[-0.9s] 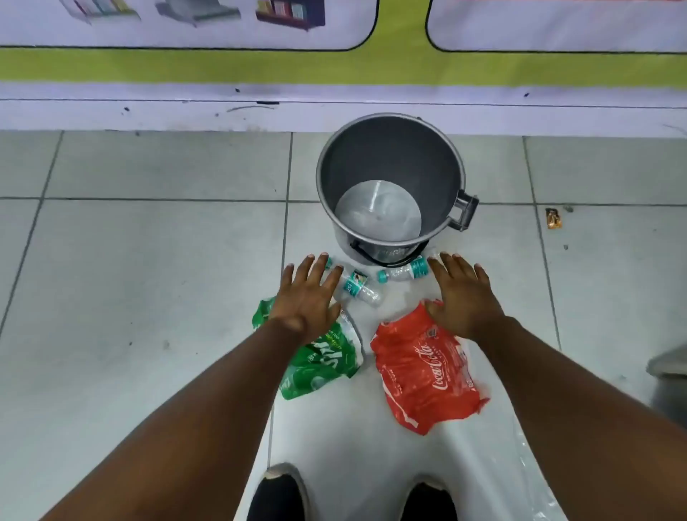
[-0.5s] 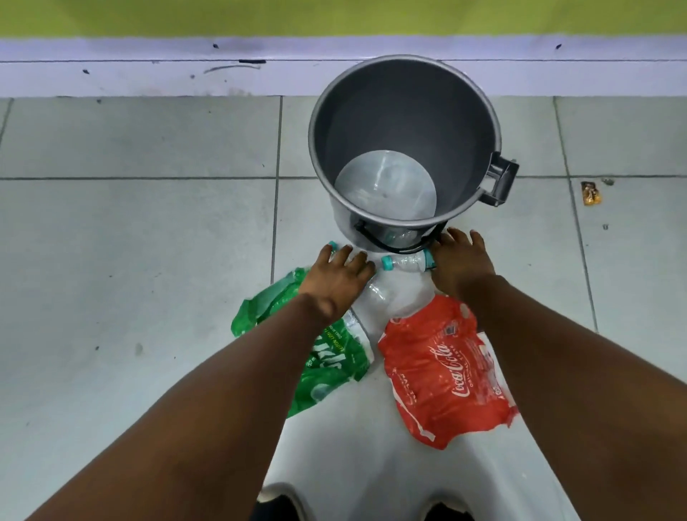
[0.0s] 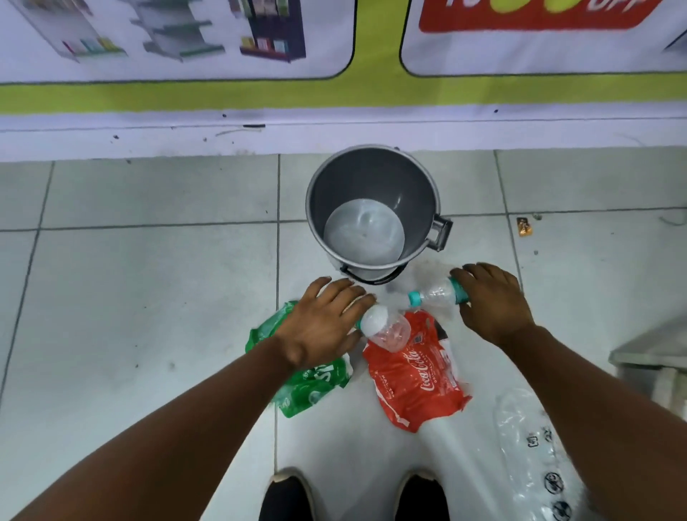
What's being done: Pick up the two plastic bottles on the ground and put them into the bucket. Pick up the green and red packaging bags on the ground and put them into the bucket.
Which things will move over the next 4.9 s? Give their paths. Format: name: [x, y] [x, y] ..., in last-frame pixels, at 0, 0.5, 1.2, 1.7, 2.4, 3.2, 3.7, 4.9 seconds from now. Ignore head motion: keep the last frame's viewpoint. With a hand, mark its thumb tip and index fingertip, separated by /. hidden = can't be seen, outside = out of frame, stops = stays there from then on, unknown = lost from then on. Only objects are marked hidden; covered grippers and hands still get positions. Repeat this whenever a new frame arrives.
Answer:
small clear plastic bottle with teal cap: [378, 324] [384, 183] [358, 205] [358, 205] [358, 205] [358, 205] [358, 205] hidden
small clear plastic bottle with teal cap: [444, 293] [495, 239] [406, 151] [371, 240] [371, 240] [371, 240] [371, 240] hidden
green Sprite packaging bag: [302, 367] [302, 367] [302, 367] [302, 367] [302, 367] [319, 345] [376, 121] [371, 228]
red Coca-Cola packaging bag: [415, 372] [415, 372] [415, 372] [415, 372] [415, 372] [413, 374] [532, 294] [377, 146]
left hand: [360, 329]/[368, 294] [395, 208]/[361, 156] [296, 239]/[265, 198] [294, 283]/[267, 240] [301, 397]/[319, 327] [302, 360]/[318, 343] [354, 179]/[365, 133] [331, 171]/[314, 115]
right hand: [465, 312]/[460, 277] [482, 263]/[511, 225] [386, 176]/[406, 147] [413, 250]/[446, 200] [406, 416]/[402, 334] [407, 370]/[396, 353] [532, 280]/[516, 256] [371, 139]/[406, 110]

